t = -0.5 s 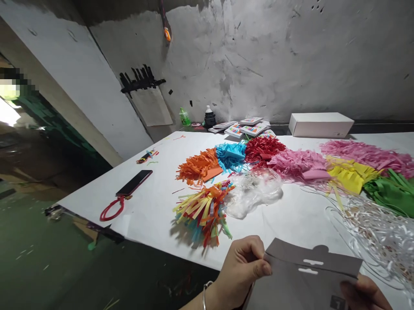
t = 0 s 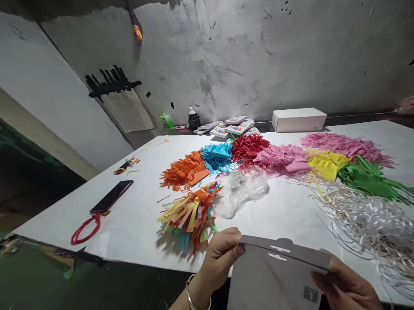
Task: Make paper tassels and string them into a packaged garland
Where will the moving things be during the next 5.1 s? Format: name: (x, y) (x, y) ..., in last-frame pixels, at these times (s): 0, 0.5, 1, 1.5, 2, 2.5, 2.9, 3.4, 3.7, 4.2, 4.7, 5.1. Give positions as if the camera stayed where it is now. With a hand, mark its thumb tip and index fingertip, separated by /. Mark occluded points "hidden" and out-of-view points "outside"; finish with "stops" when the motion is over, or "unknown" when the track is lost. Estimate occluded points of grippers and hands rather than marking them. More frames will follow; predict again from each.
white printed packaging box: (275, 282) (280, 283) (276, 291) (274, 291) (276, 290) (273, 284) (271, 285) (273, 289) (271, 286) stops
left hand: (245, 248)/(248, 262) (252, 246)/(259, 248) (255, 257)/(267, 248) (260, 252)/(274, 246) (262, 245)/(274, 239) (260, 234)/(268, 223) (262, 234)/(269, 224) (266, 240)/(273, 231) (263, 239)/(273, 230) (263, 237)/(271, 226) stops

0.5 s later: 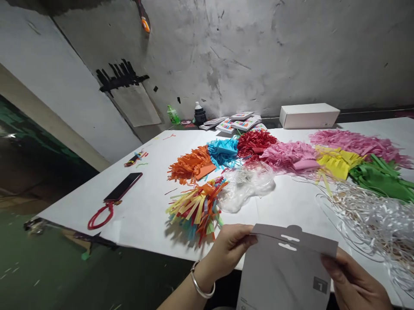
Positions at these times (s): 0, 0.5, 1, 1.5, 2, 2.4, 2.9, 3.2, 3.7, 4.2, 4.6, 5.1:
white printed packaging box: (286, 277) (283, 284) (280, 285) (282, 284) (279, 278) (277, 278) (279, 283) (276, 279) (278, 277) stops
left hand: (258, 239)/(266, 242) (262, 251)/(274, 243) (266, 246)/(281, 241) (268, 240)/(281, 235) (267, 229)/(276, 219) (269, 229)/(277, 220) (273, 235)/(280, 227) (270, 234)/(280, 226) (270, 231)/(278, 221) stops
right hand: (321, 264)/(315, 250) (327, 274)/(313, 268) (300, 247)/(281, 231) (298, 244)/(280, 228) (296, 230)/(279, 219) (297, 230)/(285, 227) (300, 241)/(298, 242) (295, 238)/(292, 241) (294, 237)/(283, 232) (294, 235)/(288, 237) (295, 237)/(288, 235) (298, 236)/(291, 237)

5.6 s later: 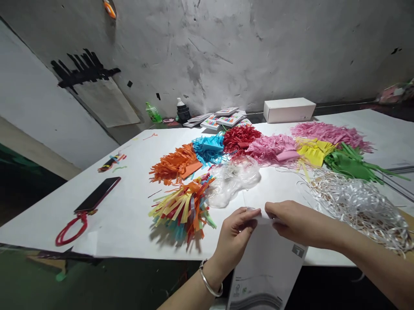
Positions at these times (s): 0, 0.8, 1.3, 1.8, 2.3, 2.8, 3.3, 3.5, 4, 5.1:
white printed packaging box: (267, 265) (262, 269) (262, 270) (262, 273) (262, 274) (259, 276) (259, 276) (259, 276) (260, 280) (266, 272)
left hand: (256, 223)/(263, 213) (259, 225)/(270, 217) (255, 227)/(264, 218) (257, 229)/(268, 222) (258, 230)/(268, 221) (253, 234)/(260, 223) (255, 232)/(262, 221) (257, 232)/(265, 222) (258, 233)/(266, 224) (259, 221)/(264, 207)
right hand: (279, 222)/(278, 224) (281, 224)/(278, 228) (280, 227)/(284, 233) (282, 232)/(288, 236) (278, 227)/(280, 235) (279, 236)/(291, 243) (279, 236)/(287, 242) (278, 233)/(286, 240) (279, 240)/(292, 243) (285, 231)/(299, 237)

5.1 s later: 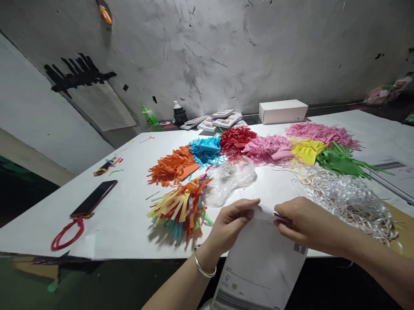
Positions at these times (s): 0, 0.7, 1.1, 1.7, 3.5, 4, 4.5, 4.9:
white printed packaging box: (260, 261) (264, 262) (259, 267) (262, 256) (271, 202) stops
tan sticker backing sheet: (400, 231) (400, 231) (400, 231) (400, 231) (403, 228) (383, 222) (363, 217) (356, 217)
left hand: (254, 215)/(258, 202) (255, 216)/(260, 202) (250, 212)/(254, 203) (234, 209)/(240, 217) (404, 272)/(387, 285) (380, 253)/(373, 258) (373, 247)/(367, 253) (365, 236)/(356, 251)
right hand: (279, 224)/(290, 229) (276, 231)/(294, 232) (278, 232)/(301, 244) (287, 218)/(296, 243) (387, 259)/(368, 272) (380, 263)/(381, 247) (371, 250)/(365, 242) (371, 247)/(365, 245)

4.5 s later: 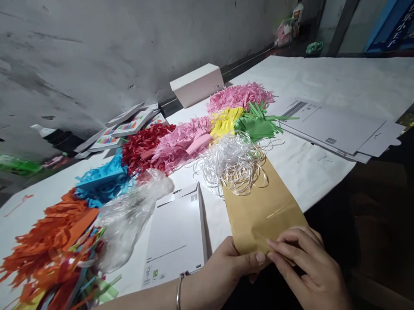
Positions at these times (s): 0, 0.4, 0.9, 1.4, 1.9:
white printed packaging box: (176, 235) (176, 235) (176, 235) (182, 243) (184, 237)
tan sticker backing sheet: (262, 211) (259, 210) (264, 218) (250, 196) (250, 196)
left hand: (271, 258)/(272, 260) (263, 242)/(264, 259) (258, 243)/(269, 254) (163, 212)/(171, 210) (165, 220)/(171, 212)
right hand: (278, 248)/(269, 244) (277, 244)/(269, 249) (286, 268)/(273, 269) unknown

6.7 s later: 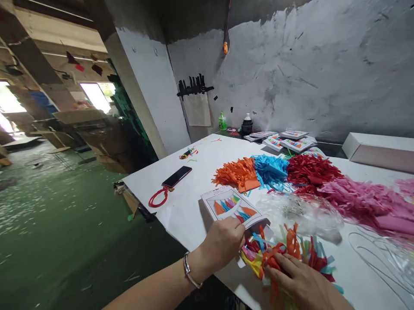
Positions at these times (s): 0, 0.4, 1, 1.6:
white printed packaging box: (232, 211) (227, 214) (231, 225) (235, 246)
multicolored tassel bundle: (288, 258) (285, 261) (286, 239) (286, 257)
left hand: (243, 232)/(242, 239) (254, 246)/(255, 255) (214, 213)/(210, 202) (212, 226)/(212, 209)
right hand: (291, 278)/(264, 269) (267, 269)/(255, 250) (279, 253)/(261, 240) (271, 278)/(260, 263)

